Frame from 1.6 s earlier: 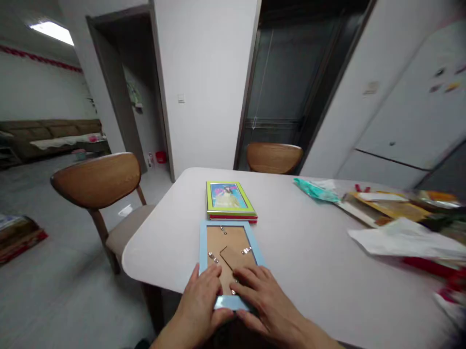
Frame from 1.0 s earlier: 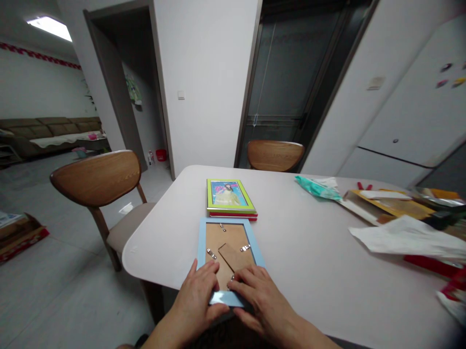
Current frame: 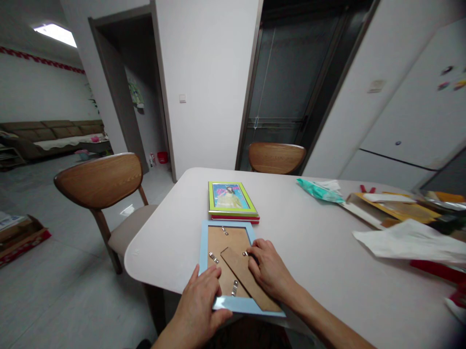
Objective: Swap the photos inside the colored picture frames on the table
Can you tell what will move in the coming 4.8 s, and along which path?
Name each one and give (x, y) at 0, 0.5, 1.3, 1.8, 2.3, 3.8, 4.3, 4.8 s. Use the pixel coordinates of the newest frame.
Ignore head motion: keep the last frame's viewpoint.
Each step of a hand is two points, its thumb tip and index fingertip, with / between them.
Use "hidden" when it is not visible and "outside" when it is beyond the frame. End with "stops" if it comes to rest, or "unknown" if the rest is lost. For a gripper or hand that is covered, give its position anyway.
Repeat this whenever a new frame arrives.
light blue picture frame: (233, 262) (232, 262) (232, 263) (238, 258) (249, 246) (321, 258) stops
lime green picture frame: (231, 199) (231, 199) (231, 199) (231, 199) (231, 199) (231, 199) (231, 197) (237, 213)
photo of woman in yellow dress: (230, 198) (230, 198) (230, 198) (230, 198) (230, 198) (230, 198) (231, 196) (236, 212)
left hand: (227, 317)/(224, 297) (224, 320)/(225, 297) (227, 323)/(225, 295) (229, 318)/(226, 292) (236, 320)/(239, 300) (310, 299)/(297, 261) (221, 219)/(218, 205) (225, 245)/(225, 233)
right hand: (251, 255)/(247, 258) (216, 258)/(213, 262) (225, 228)/(226, 231) (262, 227)/(256, 224) unknown

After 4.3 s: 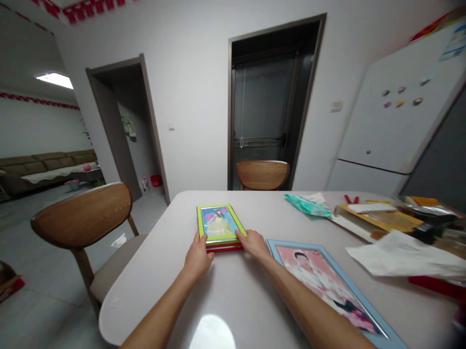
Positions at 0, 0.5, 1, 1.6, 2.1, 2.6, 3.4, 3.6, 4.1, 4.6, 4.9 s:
lime green picture frame: (219, 225) (224, 245) (215, 321) (216, 314) (218, 310) (217, 311) (216, 314) (220, 317) (222, 316) (226, 320) (233, 314)
brown backing board of green frame: hidden hidden (218, 320) (213, 313) (215, 309) (214, 310) (213, 313) (216, 317) (219, 316) (223, 320) (229, 312)
photo of woman in yellow dress: (219, 224) (223, 244) hidden hidden hidden hidden hidden hidden hidden hidden hidden
left hand: (210, 251)/(207, 235) (213, 285)/(212, 269) (193, 318)/(192, 283) (186, 335)/(180, 294) (184, 327)/(181, 291) (183, 327)/(181, 292) (183, 330)/(181, 293) (184, 334)/(182, 295) (186, 332)/(184, 294) (191, 329)/(188, 292) (203, 325)/(197, 291)
right hand: (240, 231)/(244, 233) (247, 250)/(241, 248) outside (230, 310)/(222, 295) (235, 288)/(230, 287) (189, 307)/(191, 308) outside (208, 306)/(204, 302) (208, 274)/(206, 275) (215, 286)/(212, 278) (235, 315)/(229, 300)

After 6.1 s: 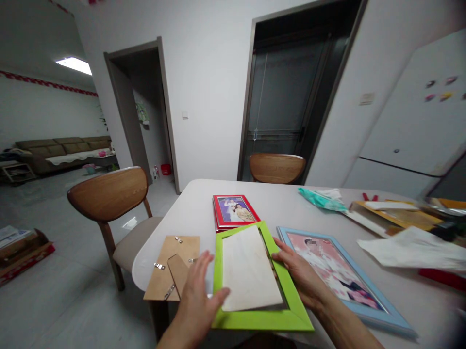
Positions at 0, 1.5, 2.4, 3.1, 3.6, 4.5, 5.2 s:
brown backing board of green frame: (175, 269) (175, 269) (175, 269) (175, 269) (175, 269) (176, 267) (227, 262)
photo of woman in yellow dress: (249, 269) (210, 268) (249, 274) (251, 273) (246, 271) (245, 275) (245, 275)
left hand: (217, 287)/(210, 257) (209, 308)/(218, 270) (231, 307)/(230, 276) (240, 309)/(237, 282) (236, 307)/(236, 282) (156, 298)/(162, 274) (214, 294)/(213, 262)
right hand: (269, 255)/(266, 237) (220, 259)/(211, 252) (263, 255)/(252, 248) (264, 255)/(255, 255) (259, 252)/(252, 249) (188, 291)/(192, 268) (252, 280)/(240, 259)

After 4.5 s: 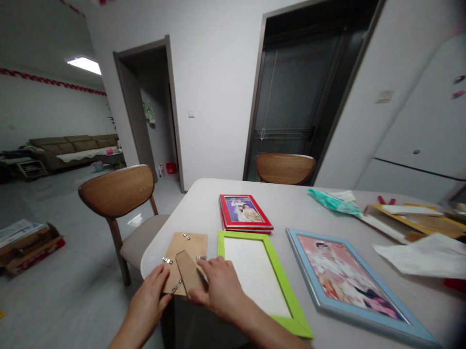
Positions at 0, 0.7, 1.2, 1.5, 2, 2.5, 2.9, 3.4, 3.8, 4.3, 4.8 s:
lime green picture frame: (256, 278) (256, 278) (252, 273) (249, 273) (247, 273) (249, 276) stops
brown backing board of green frame: (185, 264) (239, 262) (252, 271) (249, 271) (246, 270) (249, 273) (249, 272) (248, 273) stops
left hand: (165, 294)/(170, 271) (224, 293)/(223, 261) (260, 334)/(247, 290) (247, 331)/(244, 310) (240, 327)/(238, 311) (241, 333)/(237, 310) (240, 331)/(237, 309) (240, 331)/(238, 310) (243, 335)/(239, 310) (241, 340)/(239, 305) (241, 337)/(239, 294)
right hand: (197, 289)/(200, 265) (264, 281)/(251, 259) (276, 297)/(264, 281) (261, 296)/(255, 297) (255, 306)/(246, 312) (265, 264)/(262, 267) (264, 264)/(261, 271) (245, 263)/(241, 266) (226, 272)/(229, 281) (236, 239)/(239, 243) (235, 239)/(236, 240)

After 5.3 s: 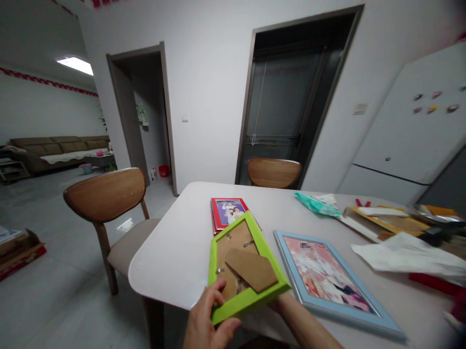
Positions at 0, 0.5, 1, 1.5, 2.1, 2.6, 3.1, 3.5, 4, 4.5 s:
lime green picture frame: (244, 266) (247, 256) (325, 261) (319, 265) (324, 270) stops
photo of woman in yellow dress: hidden (248, 256) (325, 260) (319, 263) (324, 268) stops
red picture frame: (229, 211) (229, 211) (229, 211) (229, 211) (235, 212) (238, 240) (223, 281) stops
purple wedding photo: (231, 211) (231, 211) (231, 211) (231, 211) (234, 212) (234, 245) hidden hidden hidden hidden
left hand: (236, 321)/(229, 301) (232, 264)/(218, 241) (321, 297)/(309, 254) (309, 296)/(300, 267) (228, 237)/(224, 224) (234, 236)/(224, 220) (198, 274)/(189, 252) (197, 283)/(191, 257) stops
right hand: (252, 249)/(242, 251) (271, 248)/(271, 236) (348, 251)/(341, 238) (336, 249)/(331, 237) (252, 215)/(252, 214) (250, 255)/(246, 232) (202, 331)/(188, 300) (230, 279)/(220, 270) (239, 262)/(233, 266) (201, 264)/(203, 270)

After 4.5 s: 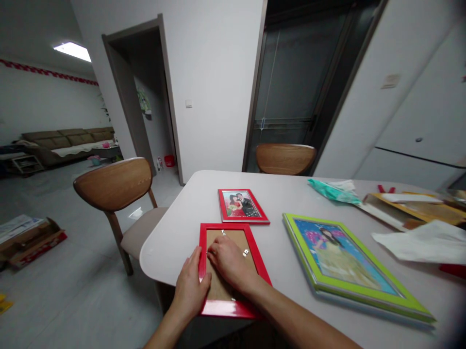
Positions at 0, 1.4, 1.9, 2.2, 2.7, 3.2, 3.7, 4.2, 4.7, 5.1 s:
red picture frame: (232, 267) (234, 269) (240, 277) (238, 272) (246, 270) (249, 264) (252, 267) stops
brown backing board of red frame: (231, 265) (232, 266) (230, 259) (188, 252) (182, 263) (176, 263) stops
purple wedding photo: hidden hidden hidden (238, 269) (244, 268) (243, 254) (209, 257) (210, 259) (209, 261) (202, 238)
left hand: (207, 271)/(202, 248) (207, 272)/(202, 249) (212, 259)/(209, 246) (171, 249)/(173, 249) (165, 257)/(164, 251) (265, 292)/(265, 260) (190, 276)/(188, 259) (190, 285)/(189, 265) (205, 300)/(217, 266) (199, 261)/(201, 242)
right hand: (209, 253)/(212, 258) (238, 284)/(230, 265) (240, 267)/(231, 248) (246, 253)/(243, 237) (267, 256)/(267, 236) (265, 244)/(265, 223) (274, 254)/(269, 240) (271, 253)/(268, 243) (227, 255)/(221, 245) (221, 243)/(217, 241)

